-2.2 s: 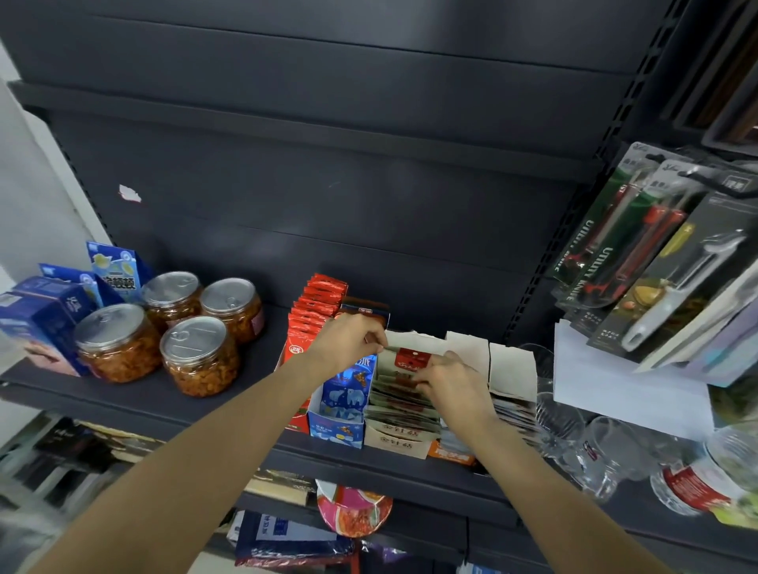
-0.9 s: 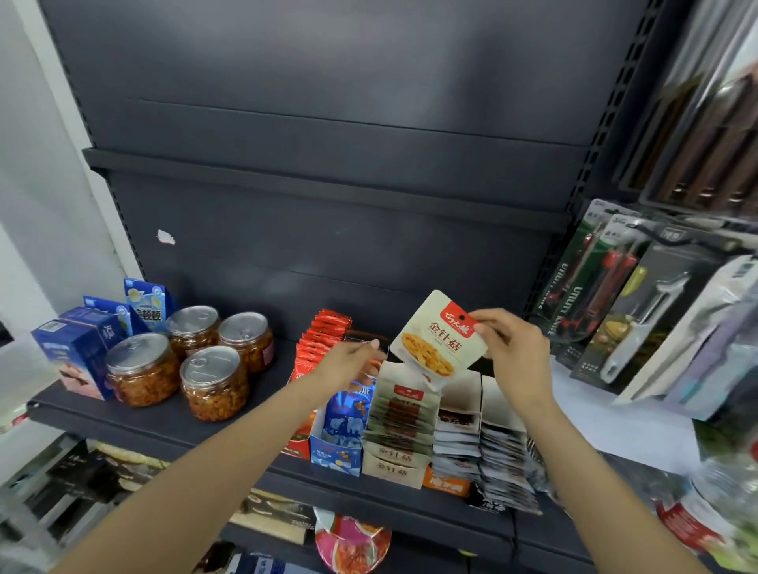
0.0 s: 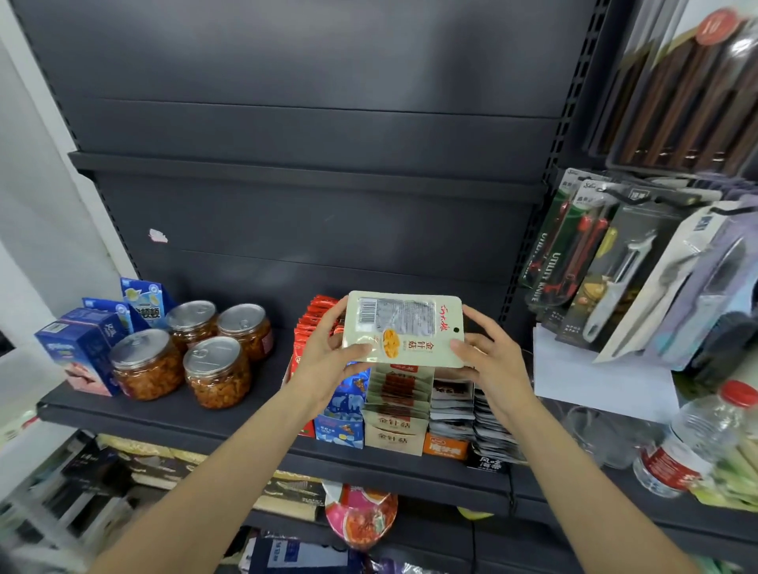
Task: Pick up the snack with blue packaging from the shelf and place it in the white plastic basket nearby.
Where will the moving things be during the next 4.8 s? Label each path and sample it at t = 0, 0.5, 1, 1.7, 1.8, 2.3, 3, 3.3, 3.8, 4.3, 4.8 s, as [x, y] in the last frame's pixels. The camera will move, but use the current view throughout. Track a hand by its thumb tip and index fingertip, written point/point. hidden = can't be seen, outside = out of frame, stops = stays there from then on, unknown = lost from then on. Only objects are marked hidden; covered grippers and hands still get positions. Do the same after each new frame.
cream enoki mushroom snack packet: [404, 329] [399, 339] [408, 339] [439, 329] [438, 330] [434, 331] [399, 369] [399, 368] hidden hidden hidden
cream enoki mushroom snack packet: hidden hidden hidden hidden hidden hidden hidden hidden [394, 361] [407, 351] [420, 302]
left hand: [371, 350]/[357, 300] [362, 358]/[345, 303] [365, 352]/[371, 323] [381, 361]/[381, 336] [381, 366]/[381, 342] [380, 357]/[382, 352] [375, 357]/[382, 353] [375, 358]/[382, 351] [375, 360]/[383, 350] [381, 343]/[381, 327] [370, 300]/[380, 316]
right hand: [449, 343]/[457, 308] [444, 356]/[458, 303] [457, 341]/[451, 315] [481, 315]/[474, 310] [480, 316]/[473, 310] [475, 318]/[468, 313] [418, 370]/[402, 360] [424, 382]/[411, 379] [404, 363]/[400, 356] [427, 330]/[421, 330] [459, 292]/[453, 292]

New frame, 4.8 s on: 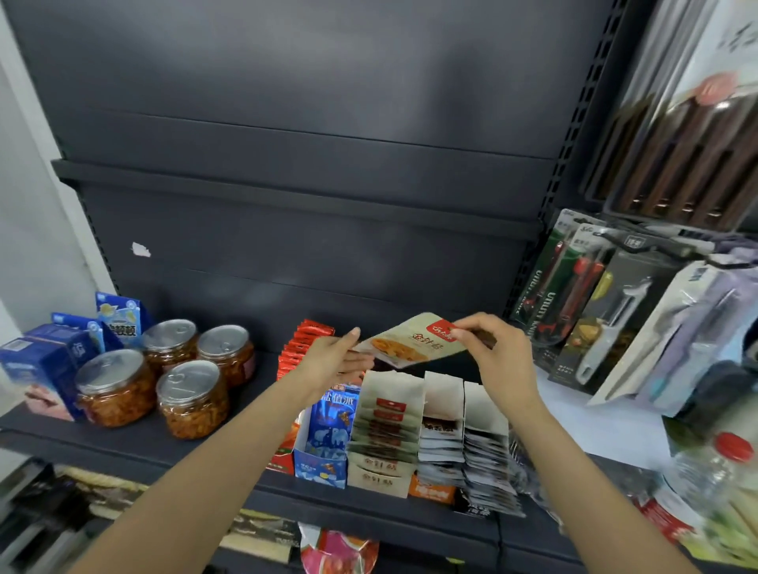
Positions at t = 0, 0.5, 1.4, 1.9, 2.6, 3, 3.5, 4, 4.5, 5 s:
cream enoki mushroom snack packet: [413, 340] [410, 356] [405, 364] [428, 358] [414, 392] [391, 403] hidden hidden hidden hidden
cream enoki mushroom snack packet: hidden hidden hidden hidden hidden hidden [388, 394] [381, 382] [362, 319] [344, 330]
left hand: [360, 332]/[369, 349] [365, 343]/[367, 318] [349, 367]/[358, 333] [361, 363]/[365, 360] [360, 385]/[367, 386] [366, 384]/[371, 384] [369, 378]/[376, 379] [369, 354]/[378, 347] [324, 300]/[326, 299] [288, 308]/[300, 295]
right hand: [454, 331]/[448, 331] [443, 369]/[452, 356] [467, 370]/[455, 338] [465, 357]/[458, 352] [448, 379]/[442, 372] [418, 392]/[404, 386] [411, 391]/[407, 380] [404, 362]/[400, 362] [417, 352]/[409, 376] [394, 354]/[395, 336]

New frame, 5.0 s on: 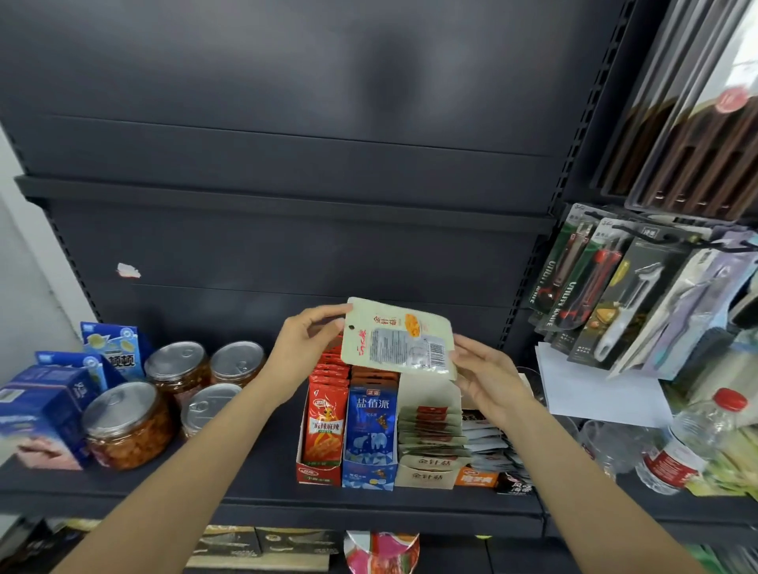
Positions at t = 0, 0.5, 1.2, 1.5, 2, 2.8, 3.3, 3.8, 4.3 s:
cream enoki mushroom snack packet: [398, 338] [403, 352] [415, 372] [435, 391] hidden hidden hidden hidden hidden
blue snack packet: [371, 423] [371, 423] [371, 423] [371, 423] [371, 423] [371, 423] [364, 371] [349, 348] [343, 355]
left hand: [341, 323]/[353, 308] [345, 344]/[357, 322] [387, 346]/[391, 346] [419, 368]/[430, 357] [408, 395]/[416, 388] [362, 388]/[372, 369] [339, 343]/[340, 340] [294, 330]/[305, 316] [288, 366]/[295, 335]
right hand: [447, 356]/[445, 338] [450, 354]/[448, 336] [456, 410]/[454, 405] [460, 417]/[465, 405] [452, 414]/[454, 415] [405, 394]/[405, 362] [402, 383]/[403, 360] [388, 360]/[380, 352] [391, 356]/[394, 340]

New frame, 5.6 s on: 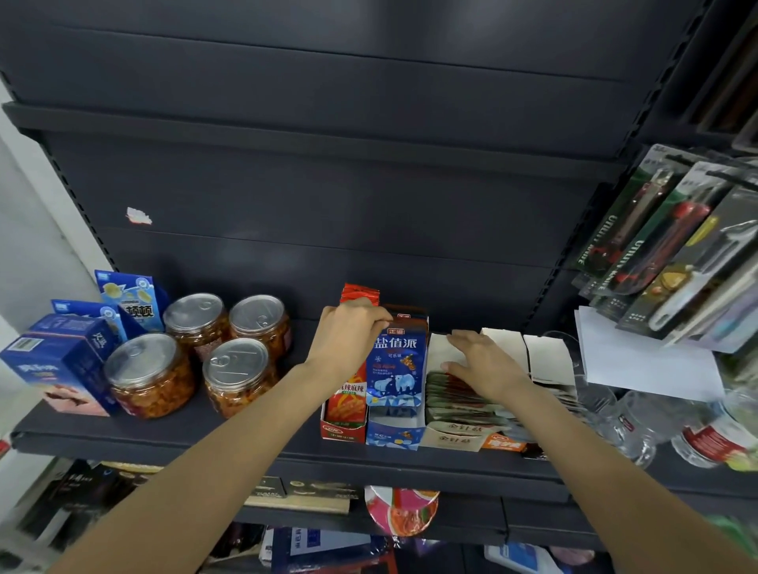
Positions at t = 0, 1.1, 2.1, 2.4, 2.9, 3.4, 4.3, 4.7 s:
blue snack packet: [396, 386] [396, 386] [401, 375] [401, 319] [395, 308] [386, 320] [384, 364] [392, 394]
left hand: [385, 319]/[390, 312] [391, 371]/[395, 366] [391, 329]/[392, 326] [368, 293]/[362, 294] [328, 308]/[341, 291] [333, 328]/[334, 289] [368, 336]/[373, 333] [389, 371]/[398, 366]
right hand: [443, 360]/[447, 329] [440, 363]/[443, 326] [449, 349]/[440, 320] [444, 312]/[431, 331] [433, 328]/[442, 298] [445, 318]/[449, 292] [430, 367]/[445, 326] [431, 367]/[445, 328]

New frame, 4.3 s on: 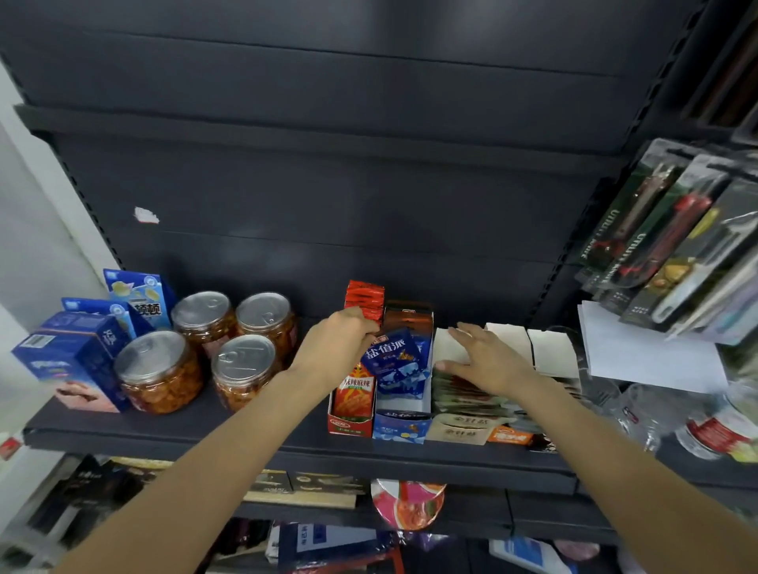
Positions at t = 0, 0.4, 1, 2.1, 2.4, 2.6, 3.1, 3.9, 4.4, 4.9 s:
blue snack packet: [392, 356] [400, 386] hidden hidden hidden hidden hidden hidden hidden hidden
blue snack packet: [406, 366] [406, 366] [406, 366] [406, 366] [405, 337] [398, 308] [394, 320] [402, 335] [400, 362] [401, 384]
left hand: [375, 330]/[380, 327] [396, 364]/[405, 360] [398, 353]/[402, 347] [392, 322]/[405, 304] [381, 296]/[384, 294] [367, 284]/[369, 283] [341, 293]/[355, 282] [341, 325]/[349, 312] [372, 333]/[373, 332] [384, 358]/[391, 353]
right hand: [436, 361]/[450, 321] [437, 361]/[450, 323] [444, 346]/[449, 321] [442, 350]/[446, 321] [439, 346]/[443, 320] [439, 308]/[439, 326] [427, 327]/[427, 316] [442, 327]/[438, 322] [442, 358]/[451, 321] [439, 363]/[453, 321]

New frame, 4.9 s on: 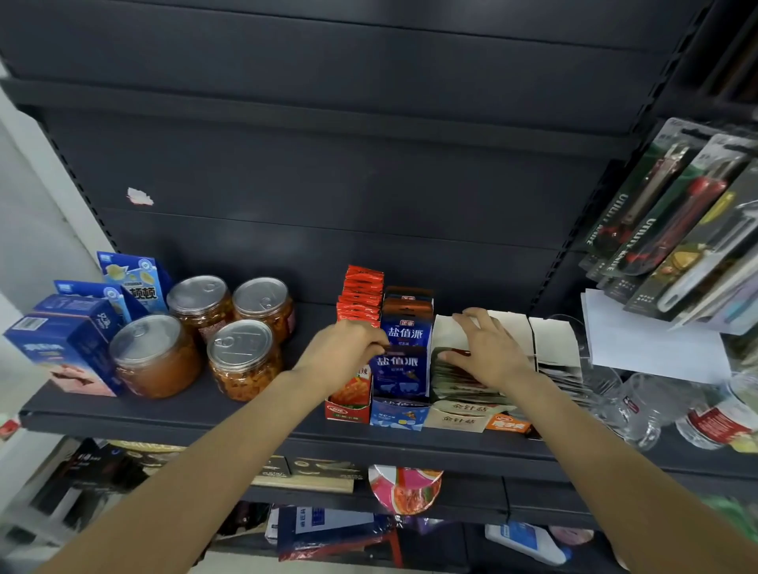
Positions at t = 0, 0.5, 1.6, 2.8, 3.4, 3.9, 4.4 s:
blue snack packet: [405, 333] [405, 333] [410, 272] [388, 301] [379, 343] [395, 340] [396, 383]
left hand: [382, 344]/[390, 339] [394, 346]/[396, 346] [368, 251]/[363, 252] [331, 293]/[344, 273] [355, 299]/[357, 299] [380, 299]/[381, 294] [373, 359]/[381, 356]
right hand: [439, 349]/[453, 307] [438, 346]/[452, 308] [450, 279]/[436, 302] [444, 302]/[443, 291] [441, 314]/[438, 315] [440, 340]/[451, 307] [441, 345]/[452, 311]

